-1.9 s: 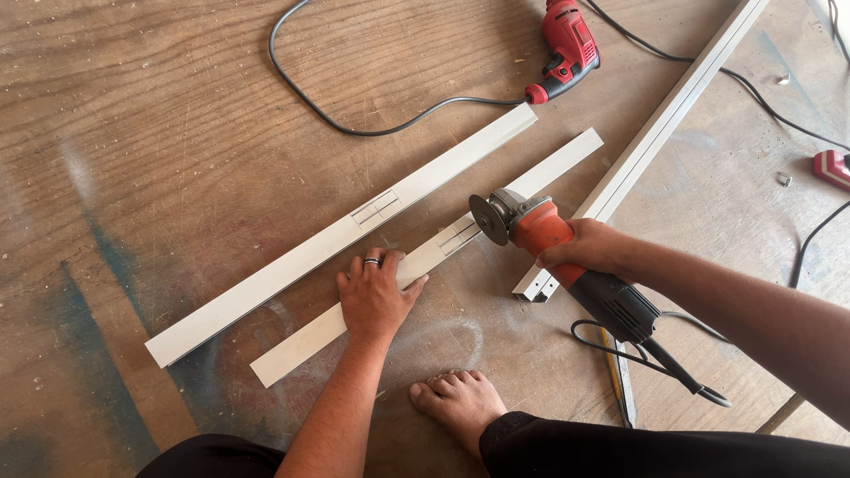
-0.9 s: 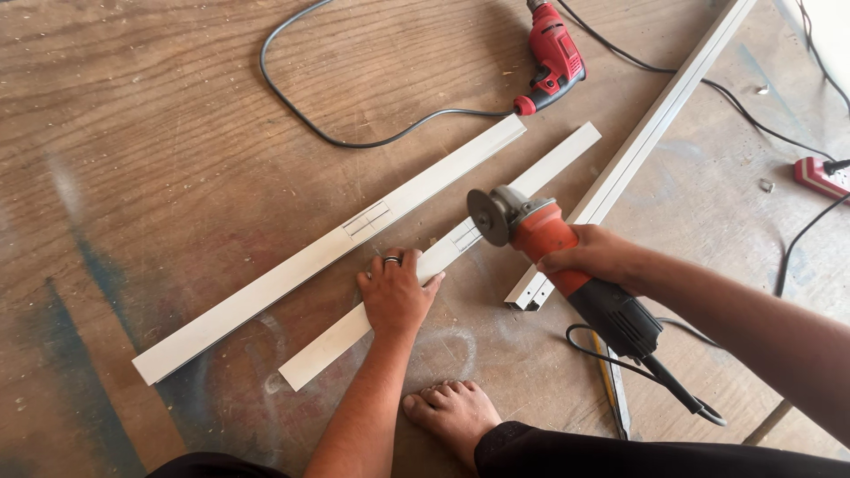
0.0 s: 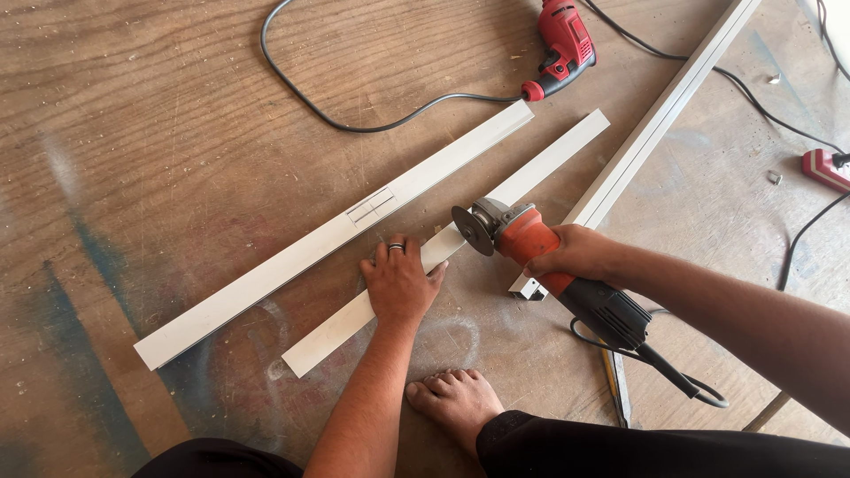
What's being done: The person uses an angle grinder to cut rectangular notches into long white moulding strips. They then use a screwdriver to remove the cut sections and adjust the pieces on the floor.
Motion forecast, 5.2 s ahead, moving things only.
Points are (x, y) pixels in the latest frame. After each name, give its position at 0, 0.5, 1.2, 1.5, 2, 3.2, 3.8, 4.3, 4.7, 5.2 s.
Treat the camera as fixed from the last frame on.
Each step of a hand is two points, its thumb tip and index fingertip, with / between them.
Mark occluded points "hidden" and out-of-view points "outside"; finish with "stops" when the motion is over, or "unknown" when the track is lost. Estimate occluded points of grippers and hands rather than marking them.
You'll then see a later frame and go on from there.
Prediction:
orange and black angle grinder: (549, 266) (546, 264) (549, 265) (553, 245) (504, 226) (484, 219) stops
left hand: (444, 266)/(410, 243) (444, 267)/(410, 243) (447, 266)/(411, 240) (405, 256)/(362, 222) (341, 262)/(314, 235) stops
right hand: (532, 276)/(540, 255) (529, 274)/(538, 253) (532, 272)/(540, 253) (532, 250)/(540, 238) (481, 229)/(492, 217) (463, 222)/(476, 210) stops

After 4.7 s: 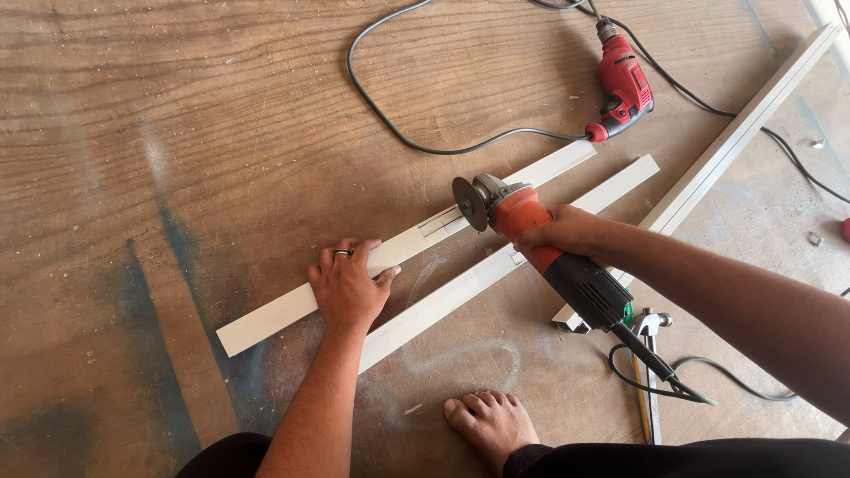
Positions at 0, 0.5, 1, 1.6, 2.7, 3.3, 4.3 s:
orange and black angle grinder: (541, 246) (540, 247) (552, 249) (543, 261) (541, 261) (540, 261) (591, 258)
short white moulding strip: (413, 242) (413, 242) (427, 244) (447, 237) (446, 237) (445, 237) (457, 238)
left hand: (395, 272)/(372, 244) (394, 272)/(373, 243) (410, 273)/(388, 244) (433, 265)/(411, 235) (434, 265)/(411, 236) (433, 264)/(411, 235) (446, 266)/(419, 231)
right hand: (521, 249)/(530, 240) (520, 247)/(530, 241) (530, 248)/(536, 242) (523, 264)/(531, 253) (521, 264)/(529, 253) (521, 264)/(530, 253) (616, 214)/(566, 252)

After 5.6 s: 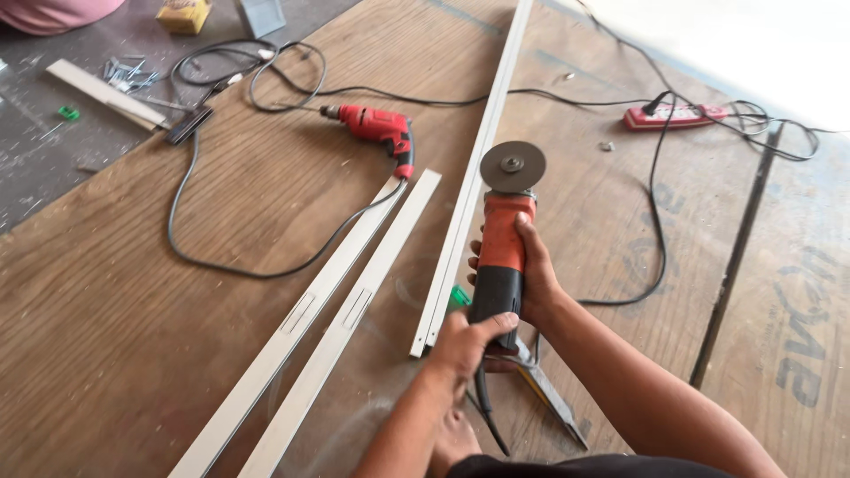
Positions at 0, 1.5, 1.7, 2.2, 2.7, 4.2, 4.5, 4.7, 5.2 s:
orange and black angle grinder: (503, 246) (514, 259) stops
short white moulding strip: (343, 328) (329, 338) (319, 337) (314, 339) (316, 341) (277, 370) stops
green-handled screwdriver with yellow shaft: (518, 365) (509, 349) (517, 317) (347, 265) (293, 299) (313, 290) (315, 286) (309, 293) (237, 275)
left hand: (515, 316)/(504, 315) (296, 394)/(285, 365) (289, 396)/(279, 365) (284, 397)/(276, 365) (286, 397)/(278, 366) (318, 300)/(314, 296) (320, 301)/(318, 297) (318, 302)/(312, 300) (256, 278)/(255, 279)
right hand: (522, 222)/(490, 232) (475, 315)/(481, 302) (481, 271)/(500, 252) (359, 227)/(357, 207) (278, 278)/(288, 255) (130, 220)/(166, 196) (98, 201)/(166, 195) (182, 257)/(195, 239) (132, 230)/(148, 214)

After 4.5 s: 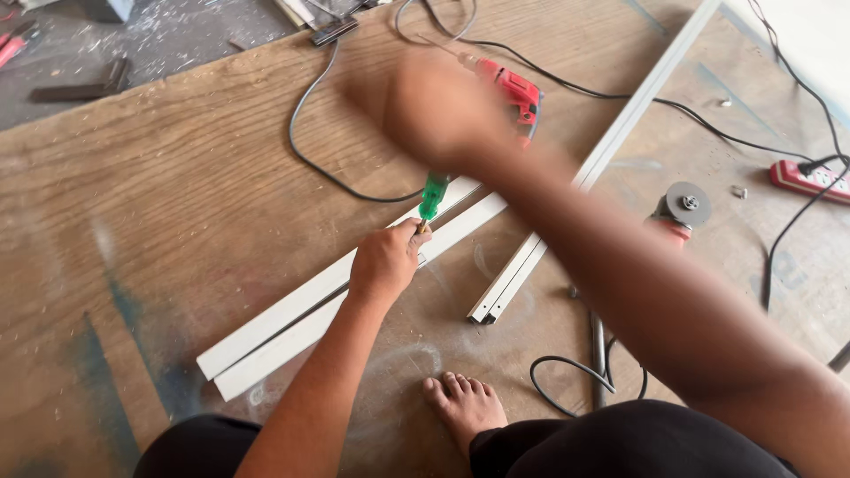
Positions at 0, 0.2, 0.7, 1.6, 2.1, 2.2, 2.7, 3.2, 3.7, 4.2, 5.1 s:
short white moulding strip: (414, 260) (414, 260) (414, 260) (414, 260) (414, 260) (414, 260) (384, 276) stops
green-handled screwdriver with yellow shaft: (424, 223) (416, 228) (370, 189) (381, 205) (408, 225) (443, 225) (488, 204) (491, 215) (481, 199) (478, 215) (478, 220)
left hand: (424, 238)/(421, 234) (421, 239)/(414, 236) (382, 197)/(378, 198) (388, 212)/(383, 211) (404, 232)/(391, 213) (401, 254)/(376, 221) (357, 306)/(349, 299) (358, 304)/(347, 293) stops
right hand: (329, 73)/(366, 88) (353, 151)/(359, 141) (337, 110)/(343, 102) unknown

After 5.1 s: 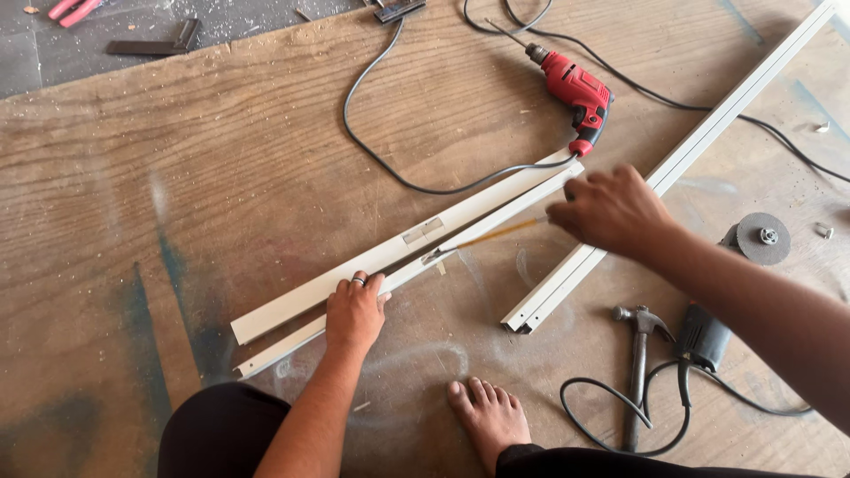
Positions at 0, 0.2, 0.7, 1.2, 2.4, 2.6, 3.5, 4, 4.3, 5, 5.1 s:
short white moulding strip: (414, 268) (417, 268) (423, 282) (424, 286) (420, 293) (421, 291) (428, 292) stops
short white moulding strip: (402, 244) (402, 244) (402, 244) (402, 244) (402, 244) (402, 244) (384, 250) (384, 244) (381, 241) (379, 203) (373, 203)
green-handled screwdriver with yellow shaft: (521, 226) (527, 265) (552, 205) (395, 251) (442, 238) (465, 242) (488, 208) (473, 201) (484, 160) (375, 146) (380, 131)
small white rectangular cutout: hidden hidden (444, 274) (445, 271) (450, 281) (463, 304) (445, 316) stops
left hand: (385, 296)/(377, 278) (385, 297)/(378, 278) (406, 310)/(400, 279) (409, 315)/(399, 283) (405, 319)/(396, 286) (402, 314)/(383, 282) (363, 281)/(358, 266) (364, 280)/(360, 265) (363, 279)/(358, 266) (367, 274)/(354, 257) (371, 272)/(351, 252)
right hand: (472, 414)/(458, 383) (471, 412)/(457, 384) (473, 371)/(470, 339) (452, 274)/(465, 265) (464, 286)/(478, 262) (478, 297)/(494, 293) (472, 316)/(470, 271) (506, 196)/(501, 171) (516, 117)/(531, 96) (339, 61)/(350, 35) (349, 36)/(356, 21)

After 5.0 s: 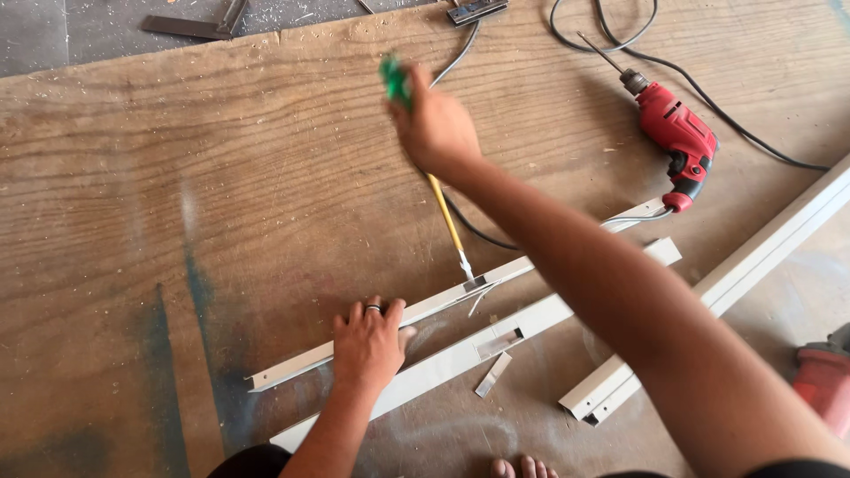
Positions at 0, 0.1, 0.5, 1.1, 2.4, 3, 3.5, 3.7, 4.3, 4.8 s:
short white moulding strip: (475, 349) (475, 349) (475, 349) (475, 349) (185, 458) (64, 347) hidden hidden hidden hidden
short white moulding strip: (456, 295) (450, 293) (444, 292) (447, 290) (164, 430) (18, 353) hidden hidden hidden hidden
green-handled screwdriver with yellow shaft: (434, 186) (443, 176) (469, 271) (513, 348) (692, 477) outside (764, 461) outside outside outside
small white rectangular cutout: (493, 374) (493, 374) (493, 374) (493, 374) (493, 374) (493, 374) (493, 374) (518, 395) (198, 346) hidden
small white rectangular cutout: (478, 300) (472, 299) (463, 280) (448, 286) hidden hidden (762, 224) stops
left hand: (407, 324)/(393, 301) (412, 323)/(389, 293) (420, 315)/(394, 270) (421, 318)/(396, 272) outside/(109, 420) (151, 351)/(97, 369) (326, 365)/(310, 350) (502, 412)/(477, 372) (316, 363)/(292, 352) (570, 440)/(560, 400)
right hand: (407, 87)/(424, 57) (429, 65)/(438, 47) (447, 299)/(475, 259) (455, 301)/(462, 295) (634, 295)/(623, 293) (570, 291)/(576, 306) (735, 361)/(737, 370) (684, 395)/(710, 389) (674, 317)/(695, 331) (686, 303)/(699, 321)

